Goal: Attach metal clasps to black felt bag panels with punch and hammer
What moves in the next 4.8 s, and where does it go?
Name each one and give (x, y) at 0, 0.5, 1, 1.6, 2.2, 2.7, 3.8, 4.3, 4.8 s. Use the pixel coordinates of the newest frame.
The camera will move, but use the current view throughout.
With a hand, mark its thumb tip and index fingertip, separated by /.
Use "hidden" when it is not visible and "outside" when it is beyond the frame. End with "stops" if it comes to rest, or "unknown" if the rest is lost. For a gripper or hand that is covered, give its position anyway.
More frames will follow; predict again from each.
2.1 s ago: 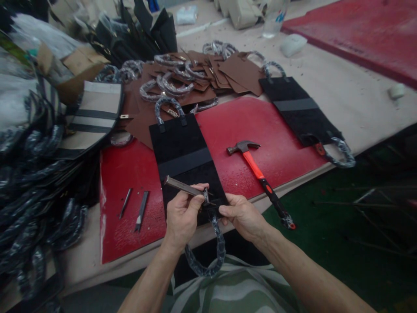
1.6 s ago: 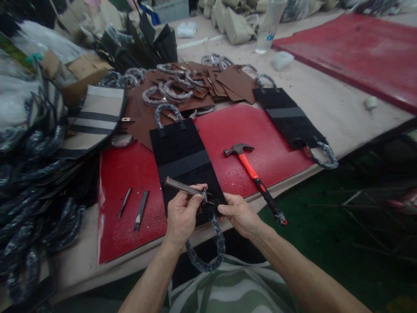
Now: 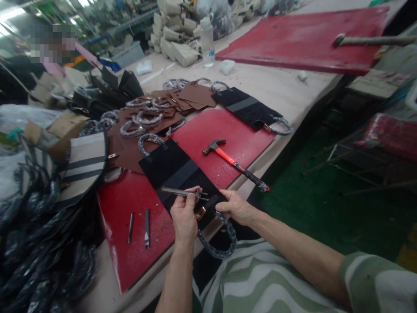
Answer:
black felt bag panel with handles: (179, 180) (200, 190) (207, 189) (200, 187) (200, 182) (201, 182) (201, 182) (189, 174) (186, 174)
two-pronged metal punch: (183, 193) (201, 214) (203, 207) (204, 204) (203, 197) (205, 197) (208, 198) (193, 189) (188, 187)
left hand: (193, 192)/(194, 189) (219, 212)/(215, 205) (218, 206)/(214, 201) (218, 204)/(216, 199) (217, 197)/(215, 193) (219, 198)/(218, 193) (220, 200)/(220, 196) (206, 190)/(205, 185) (202, 188)/(201, 184)
right hand: (215, 209)/(209, 199) (241, 224)/(225, 207) (242, 221)/(233, 218) (241, 220)/(231, 216) (239, 214)/(229, 212) (240, 213)/(231, 211) (240, 214)/(234, 214) (218, 203)/(218, 205) (217, 202)/(216, 205)

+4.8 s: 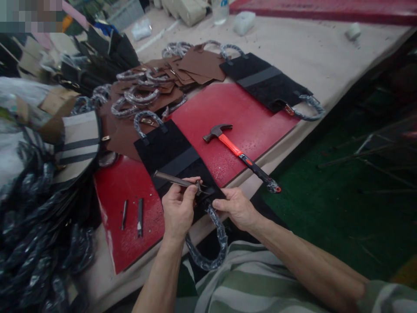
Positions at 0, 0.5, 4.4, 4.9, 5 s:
two-pronged metal punch: (179, 182) (184, 182) hidden (146, 202) (146, 202)

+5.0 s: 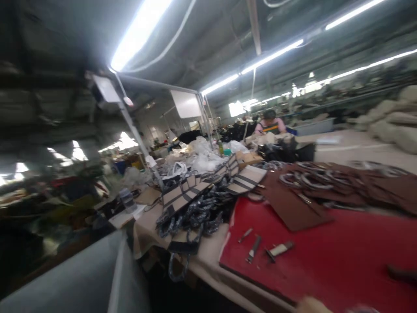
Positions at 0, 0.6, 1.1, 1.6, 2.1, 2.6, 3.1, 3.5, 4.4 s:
black felt bag panel with handles: hidden outside outside outside outside (318, 309) outside outside outside

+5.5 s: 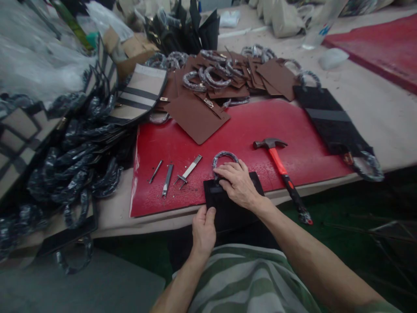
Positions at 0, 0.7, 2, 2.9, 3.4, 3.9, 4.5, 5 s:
black felt bag panel with handles: (231, 210) (196, 211) (239, 151) (231, 154) (234, 154) (233, 151) (235, 145) (231, 145)
two-pronged metal punch: (190, 170) (190, 170) (190, 170) (192, 170) (180, 169) (229, 166) (237, 158) (237, 161)
flat metal chisel punch: (167, 180) hidden (172, 166) (179, 162) stops
left hand: (212, 208)/(216, 213) (261, 150)/(243, 150) (183, 167)/(175, 170) (196, 175)/(188, 176) (194, 176)/(183, 176) (248, 169)/(236, 166) (256, 155)/(243, 159) (253, 158)/(242, 161)
right hand: (222, 181)/(213, 171) (281, 184)/(275, 177) (270, 192)/(262, 202) (259, 192)/(255, 200) (258, 194)/(255, 198) (255, 195)/(251, 201) (262, 188)/(256, 201) (258, 188)/(257, 202)

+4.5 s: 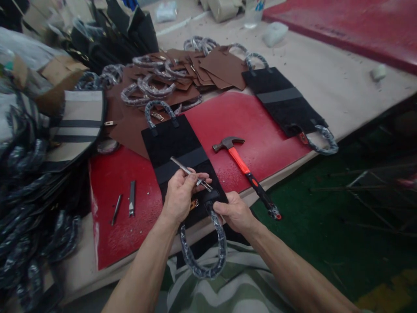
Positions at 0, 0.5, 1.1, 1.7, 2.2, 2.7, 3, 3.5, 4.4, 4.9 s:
black felt bag panel with handles: (180, 163) (180, 161) (178, 162) (178, 164) (174, 164) (174, 165) (173, 165) (168, 163) (167, 164) (164, 164)
two-pronged metal punch: (190, 173) (194, 174) (191, 174) (186, 175) (182, 176) (183, 176) (185, 174) (177, 174) stops
left hand: (200, 171)/(195, 173) (202, 170)/(198, 174) (199, 171)/(195, 174) (192, 169)/(189, 174) (189, 173)/(187, 174) (187, 170)/(187, 174) (188, 168)/(188, 173) (179, 170)/(181, 171) (180, 168)/(182, 172) (176, 168)/(180, 172)
right hand: (215, 204)/(216, 216) (213, 203)/(219, 216) (209, 193)/(214, 203) (208, 201)/(209, 208) (207, 199)/(207, 205) (204, 203)/(205, 207) (202, 198)/(205, 202) (198, 194)/(201, 197) (194, 198)/(198, 199) (189, 196)/(191, 195)

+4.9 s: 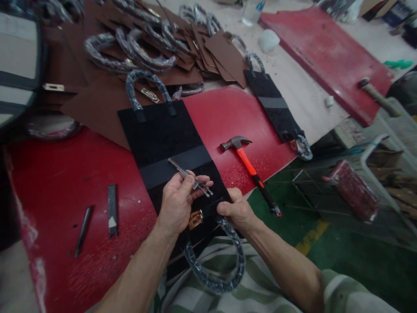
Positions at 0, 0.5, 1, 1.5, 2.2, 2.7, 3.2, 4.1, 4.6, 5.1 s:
black felt bag panel with handles: (173, 165) (169, 165) (170, 161) (169, 165) (180, 170) (175, 170) (174, 170) (170, 169) stops
two-pronged metal punch: (189, 177) (184, 179) (184, 180) (187, 180) (190, 182) (192, 183) (188, 184) (191, 181) (195, 181) (197, 186)
left hand: (197, 173)/(193, 175) (193, 178)/(191, 177) (195, 181)/(190, 178) (206, 187)/(198, 181) (205, 186)/(197, 182) (211, 190)/(205, 185) (202, 187)/(196, 183) (202, 181)/(198, 181) (206, 183)/(203, 181) (212, 194)/(208, 187)
right hand: (218, 208)/(211, 204) (217, 206)/(213, 204) (218, 205)/(209, 201) (217, 209)/(211, 207) (228, 218)/(222, 220) (228, 216)/(221, 217) (224, 216)/(221, 220) (224, 211)/(219, 214) (225, 211)/(222, 213) (225, 212)/(222, 215)

